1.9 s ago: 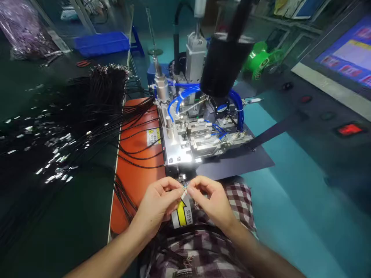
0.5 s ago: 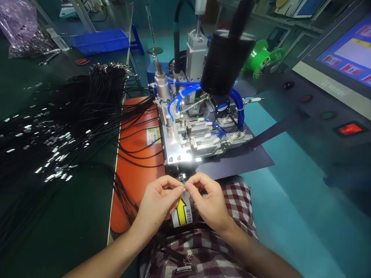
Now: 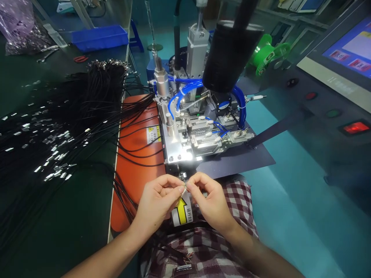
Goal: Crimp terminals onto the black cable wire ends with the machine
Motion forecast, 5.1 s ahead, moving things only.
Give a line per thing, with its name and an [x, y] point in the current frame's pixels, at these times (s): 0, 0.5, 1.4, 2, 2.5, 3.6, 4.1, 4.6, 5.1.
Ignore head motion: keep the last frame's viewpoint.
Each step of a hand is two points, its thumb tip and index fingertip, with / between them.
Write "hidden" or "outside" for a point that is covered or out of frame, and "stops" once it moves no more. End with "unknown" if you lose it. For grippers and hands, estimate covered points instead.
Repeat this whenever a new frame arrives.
black cable with stripped wire ends: [184, 188] [181, 181] [183, 176] stops
left hand: [187, 186]/[183, 190] [176, 182]/[181, 182] [172, 182]/[184, 176] [172, 182]/[183, 176] [172, 182]/[183, 175] [173, 182]/[183, 175] stops
right hand: [187, 182]/[189, 190] [187, 173]/[191, 180] [186, 170]/[191, 178] stops

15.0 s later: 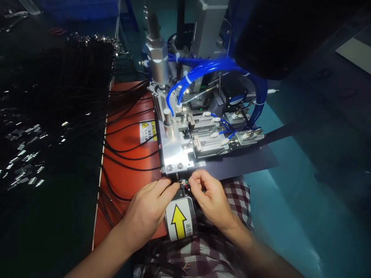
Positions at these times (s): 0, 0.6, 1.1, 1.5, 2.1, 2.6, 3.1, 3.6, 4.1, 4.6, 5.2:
black cable with stripped wire ends: [181, 184] [189, 182] [194, 179] [185, 190] [185, 203] [187, 209] [185, 208] [188, 205] [189, 204] [196, 197] [201, 192]
left hand: [171, 193]/[180, 185] [168, 193]/[179, 185] [166, 192]/[179, 184] [164, 193]/[178, 185] [164, 193]/[176, 187] [164, 193]/[174, 187] [161, 195]/[176, 186] [162, 196]/[176, 186] [162, 196]/[176, 185] [168, 196]/[181, 184] [169, 196]/[182, 184]
right hand: [192, 180]/[193, 186] [194, 176]/[194, 183] [188, 178]/[189, 185] [183, 178]/[184, 183] [185, 177]/[188, 185] [185, 187]/[187, 197] [191, 181]/[194, 188] [187, 181]/[190, 189] [186, 182]/[190, 187] [185, 174]/[187, 184] [186, 175]/[189, 185]

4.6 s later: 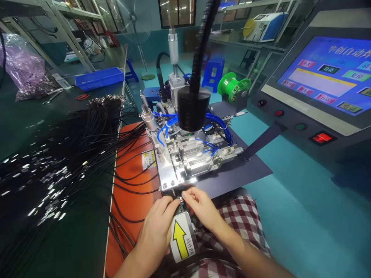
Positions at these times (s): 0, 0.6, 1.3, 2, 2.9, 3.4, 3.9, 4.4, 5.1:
black cable with stripped wire ends: [180, 200] [181, 198] [182, 198] [159, 215] [122, 241] stops
black cable with stripped wire ends: hidden hidden hidden hidden [174, 277] [178, 230] [193, 224] [193, 225] [190, 230]
left hand: [170, 213]/[180, 202] [171, 213]/[181, 201] [170, 213]/[181, 200] [150, 236]/[154, 212] [155, 267]/[166, 270] [167, 248]/[174, 238] [192, 224]/[196, 231] [191, 228]/[195, 239] [189, 231]/[193, 241]
right hand: [183, 192]/[186, 201] [183, 192]/[188, 201] [183, 193]/[187, 201] [183, 195]/[187, 202] [208, 194]/[208, 204] [195, 217]/[199, 227] [203, 214]/[196, 213] [194, 219]/[194, 223] [196, 230]/[194, 234]

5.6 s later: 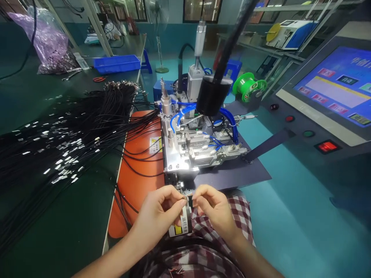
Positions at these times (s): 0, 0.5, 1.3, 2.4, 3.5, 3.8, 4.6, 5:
right hand: [197, 195]/[195, 202] [190, 192]/[190, 196] [193, 197]/[196, 205] [188, 200]/[189, 206] [190, 195]/[190, 200] stops

